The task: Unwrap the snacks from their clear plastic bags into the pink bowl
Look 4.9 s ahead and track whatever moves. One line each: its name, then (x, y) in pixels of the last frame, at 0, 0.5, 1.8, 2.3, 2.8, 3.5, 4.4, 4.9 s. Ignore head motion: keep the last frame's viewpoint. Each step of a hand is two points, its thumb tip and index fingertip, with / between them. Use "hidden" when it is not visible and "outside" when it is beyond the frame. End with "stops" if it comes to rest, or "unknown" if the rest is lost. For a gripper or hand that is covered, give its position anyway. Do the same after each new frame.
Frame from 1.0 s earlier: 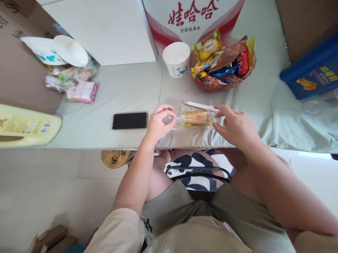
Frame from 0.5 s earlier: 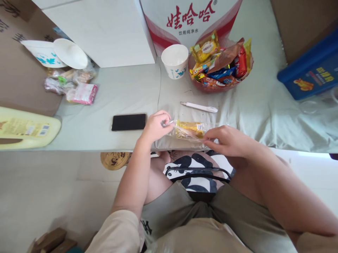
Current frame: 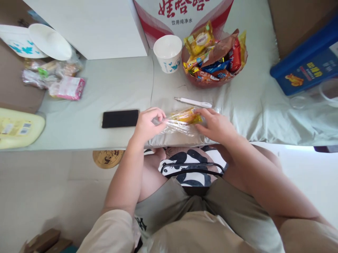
yellow snack packet: (186, 116) (188, 117) (211, 103) (202, 40) stops
clear plastic bag: (181, 123) (178, 128) (180, 124) (177, 125) (174, 126) (182, 122) (176, 125) (182, 115)
left hand: (166, 121)/(159, 124) (167, 146)/(164, 146) (157, 109)/(155, 113) (156, 107)/(155, 112) (153, 103)/(148, 96) (169, 134)/(168, 140) (166, 130)/(166, 135) (161, 129)/(162, 128)
right hand: (197, 124)/(194, 113) (194, 124)/(193, 109) (213, 102)/(210, 102) (236, 14)/outside (193, 134)/(190, 124) (195, 130)/(192, 123) (190, 143)/(185, 131) (207, 119)/(208, 119)

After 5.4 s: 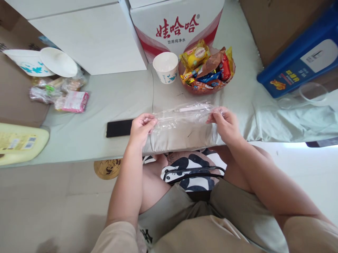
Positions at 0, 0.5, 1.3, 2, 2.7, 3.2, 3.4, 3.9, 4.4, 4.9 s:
clear plastic bag: (183, 117) (180, 122) (183, 121) (182, 125) (188, 141) (190, 120) (186, 121) (189, 115) (186, 124) (188, 122)
left hand: (157, 121)/(152, 119) (153, 113)/(152, 118) (157, 119)/(155, 112) (161, 121)/(157, 109) (175, 123)/(176, 113) (185, 111)/(187, 110) (188, 114)/(187, 113) (178, 112)/(176, 114) (170, 103)/(174, 115) (180, 118)/(173, 111)
right hand: (210, 110)/(210, 117) (206, 111)/(207, 119) (211, 111)/(212, 106) (209, 125)/(202, 108) (192, 133)/(187, 120) (201, 115)/(201, 114) (194, 119)/(192, 114) (202, 110)/(201, 111) (203, 112)/(200, 123) (195, 116)/(201, 103)

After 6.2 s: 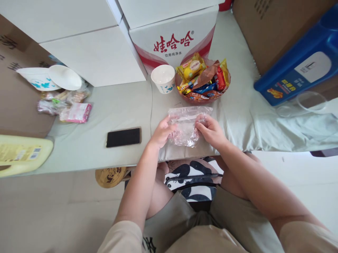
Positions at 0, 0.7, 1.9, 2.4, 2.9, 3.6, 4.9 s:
clear plastic bag: (187, 126) (187, 131) (165, 114) (158, 68) (166, 74) (162, 75) (162, 75)
white utility knife: (190, 117) (190, 117) (182, 119) (181, 119) (180, 121) (186, 118) (186, 118)
pink snack packets: (78, 112) (78, 112) (78, 112) (78, 112) (78, 112) (78, 112) (92, 124)
clear plastic bag: (74, 113) (74, 113) (74, 113) (74, 113) (74, 113) (74, 113) (91, 125)
left hand: (178, 122)/(179, 119) (171, 118)/(173, 125) (163, 110)/(162, 113) (159, 78)/(159, 75) (161, 71)/(163, 72) (182, 133)/(185, 133) unknown
right hand: (193, 123)/(196, 123) (208, 116)/(200, 129) (193, 116)/(191, 117) (198, 114)/(196, 116) (193, 115)/(189, 118) (199, 128)/(195, 129) (95, 130)/(91, 117)

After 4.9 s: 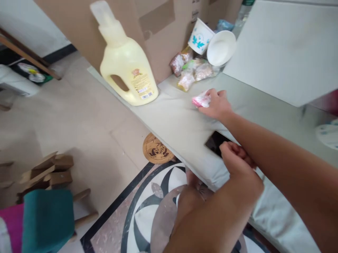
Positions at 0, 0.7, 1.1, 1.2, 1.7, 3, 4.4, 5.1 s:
white utility knife: (290, 174) (290, 174) (290, 174) (290, 174) (305, 185) outside outside outside
pink snack packets: (202, 100) outside outside outside (330, 153) outside (319, 196) outside
clear plastic bag: (201, 100) outside outside outside outside outside (325, 196) outside
right hand: (202, 108)/(209, 94) outside outside outside outside outside outside outside

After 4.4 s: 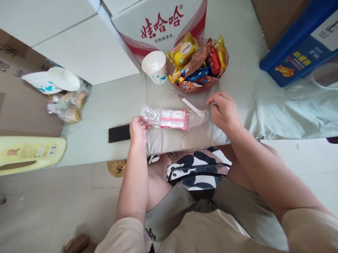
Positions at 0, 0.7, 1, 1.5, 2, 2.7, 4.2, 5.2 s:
pink snack packets: (173, 119) (172, 121) (174, 120) (175, 118) (176, 121) (177, 124) (223, 92) (190, 62)
clear plastic bag: (172, 118) (167, 120) (168, 121) (165, 116) (171, 128) (174, 124) stops
left hand: (140, 113)/(143, 117) (152, 117)/(146, 108) (151, 118)/(151, 117) (142, 124)/(142, 125) (152, 135)/(152, 144) (161, 118)/(165, 123) (156, 112)/(150, 120) (157, 111)/(151, 118)
right hand: (212, 108)/(202, 107) (192, 117)/(190, 112) (193, 115)/(188, 115) (194, 118)/(188, 120) (191, 131)/(191, 131) (182, 133)/(175, 117) (214, 103)/(224, 102) (192, 63)/(187, 54)

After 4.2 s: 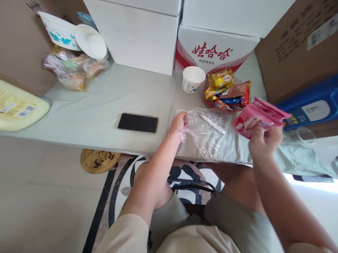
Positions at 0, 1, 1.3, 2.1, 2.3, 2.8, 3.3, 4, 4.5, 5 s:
pink snack packets: (259, 118) (224, 87) (232, 83) stops
clear plastic bag: (206, 131) (203, 131) (202, 130) (207, 127) (217, 129) (213, 135) (217, 138) (212, 137) (210, 131) (209, 130)
left hand: (187, 114)/(181, 119) (189, 113)/(183, 118) (188, 112)/(182, 117) (192, 149)/(195, 142) (186, 139)/(185, 141) (184, 139)/(182, 141) (195, 134)/(190, 136) (189, 133)/(185, 133) (186, 126)/(183, 129) (190, 118)/(184, 123)
right hand: (255, 123)/(252, 126) (227, 89)/(223, 81) (240, 95)/(235, 76) (227, 146)/(223, 147) (239, 140)/(236, 143) (227, 144)/(227, 150) (243, 138)/(240, 143) (242, 136)/(238, 136) (238, 136)/(237, 134) (233, 136)/(239, 129)

